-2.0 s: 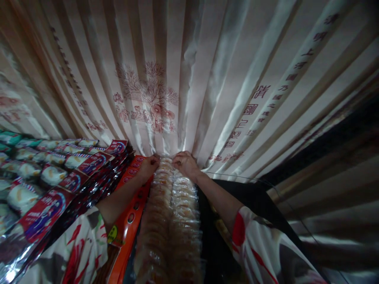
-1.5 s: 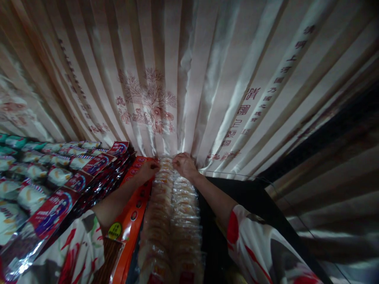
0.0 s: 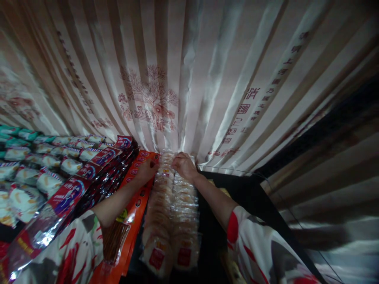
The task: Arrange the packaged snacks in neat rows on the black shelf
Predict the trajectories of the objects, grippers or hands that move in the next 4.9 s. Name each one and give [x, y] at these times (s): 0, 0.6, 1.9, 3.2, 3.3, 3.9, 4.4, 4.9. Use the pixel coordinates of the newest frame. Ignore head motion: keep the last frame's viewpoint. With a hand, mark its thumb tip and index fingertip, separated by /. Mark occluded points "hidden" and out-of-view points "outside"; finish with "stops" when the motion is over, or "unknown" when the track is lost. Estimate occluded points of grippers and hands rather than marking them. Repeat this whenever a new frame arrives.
row of clear-wrapped round rice crackers: [161, 197] [162, 198] [161, 203] [160, 204] [160, 204] [160, 206] stops
left hand: [159, 166]/[156, 168] [159, 171]/[161, 172] [156, 184]/[154, 188] [153, 188]/[153, 191] [154, 188]/[153, 190] [153, 199]/[150, 197] [152, 198]/[151, 195] [150, 212]/[150, 210]
right hand: [172, 167]/[173, 168] [171, 173]/[171, 172] [170, 181]/[171, 182] [166, 188]/[167, 188] [166, 191]/[167, 190] [169, 190]/[168, 192] [165, 202]/[166, 202] [167, 199]/[166, 200]

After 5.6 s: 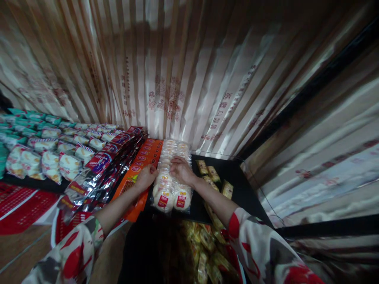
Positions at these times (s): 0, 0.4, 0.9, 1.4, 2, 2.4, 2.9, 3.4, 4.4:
left hand: [158, 171]/[156, 172] [158, 178]/[157, 179] [157, 177]/[157, 179] [156, 177]/[157, 179] [156, 179]/[156, 178] [163, 201]/[166, 192] [164, 201]/[167, 196] [172, 208]/[176, 201] [171, 209]/[177, 204]
right hand: [171, 173]/[171, 173] [171, 174]/[171, 173] [167, 189]/[171, 186] [170, 194]/[172, 194] [165, 187]/[164, 189] [167, 187]/[166, 187] [191, 202]/[193, 198] [192, 197]/[190, 199] [193, 185]/[193, 188]

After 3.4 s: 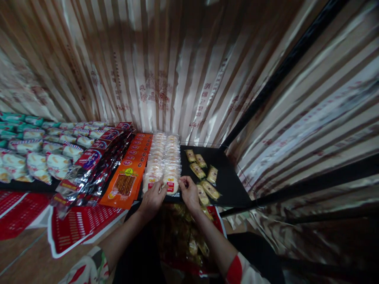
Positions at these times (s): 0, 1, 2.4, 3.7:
left hand: [164, 193]/[168, 186] [163, 194]/[168, 189] [167, 164]/[171, 162] [168, 163]/[170, 164]
right hand: [180, 180]/[180, 182] [181, 170]/[181, 173] [181, 167]/[181, 168] [181, 160]/[181, 161]

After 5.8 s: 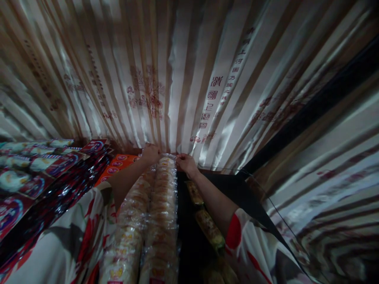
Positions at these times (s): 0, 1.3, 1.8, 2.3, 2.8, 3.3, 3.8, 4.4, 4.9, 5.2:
left hand: [160, 153]/[160, 154] [160, 156]/[162, 155] [159, 163]/[159, 166] [158, 158]/[158, 160] [161, 168]/[158, 168] [158, 162]/[158, 163] [159, 172]/[157, 174] [159, 173]/[159, 174] [157, 166]/[156, 169] [160, 175]/[159, 175]
right hand: [175, 157]/[176, 159] [169, 166]/[170, 167] [170, 161]/[172, 165] [169, 166]/[171, 164] [170, 164]/[172, 164] [170, 168]/[173, 169] [171, 166]/[173, 168] [172, 174]/[172, 176] [169, 175]/[171, 173] [169, 174]/[170, 175]

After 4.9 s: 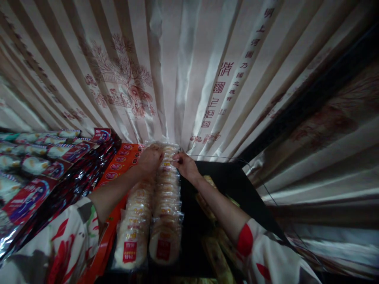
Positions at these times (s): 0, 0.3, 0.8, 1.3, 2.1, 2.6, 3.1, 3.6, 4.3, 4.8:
left hand: [162, 155]/[161, 158] [165, 162]/[164, 162] [163, 167]/[162, 170] [159, 163]/[163, 164] [159, 171]/[158, 172] [159, 168]/[160, 169] [160, 167]/[160, 170] [160, 168]/[160, 169] [163, 178]/[160, 176] [158, 170]/[158, 170]
right hand: [173, 162]/[174, 161] [173, 162]/[174, 162] [174, 166]/[178, 168] [176, 165]/[174, 167] [176, 169]/[179, 168] [177, 173]/[177, 174] [174, 170]/[177, 172] [172, 172]/[176, 175] [173, 172]/[176, 174] [174, 177]/[178, 172]

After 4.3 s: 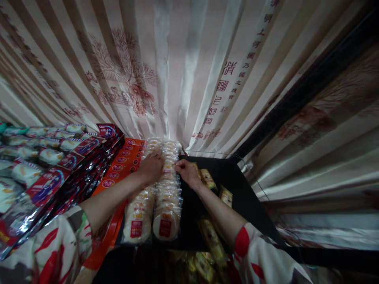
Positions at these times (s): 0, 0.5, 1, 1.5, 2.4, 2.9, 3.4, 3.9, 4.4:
left hand: [166, 170]/[163, 168] [161, 163]/[161, 163] [162, 171]/[161, 173] [162, 169]/[161, 172] [158, 165]/[158, 165] [158, 165]/[159, 166] [161, 176]/[160, 178] [160, 170]/[160, 172] [162, 180]/[160, 182]

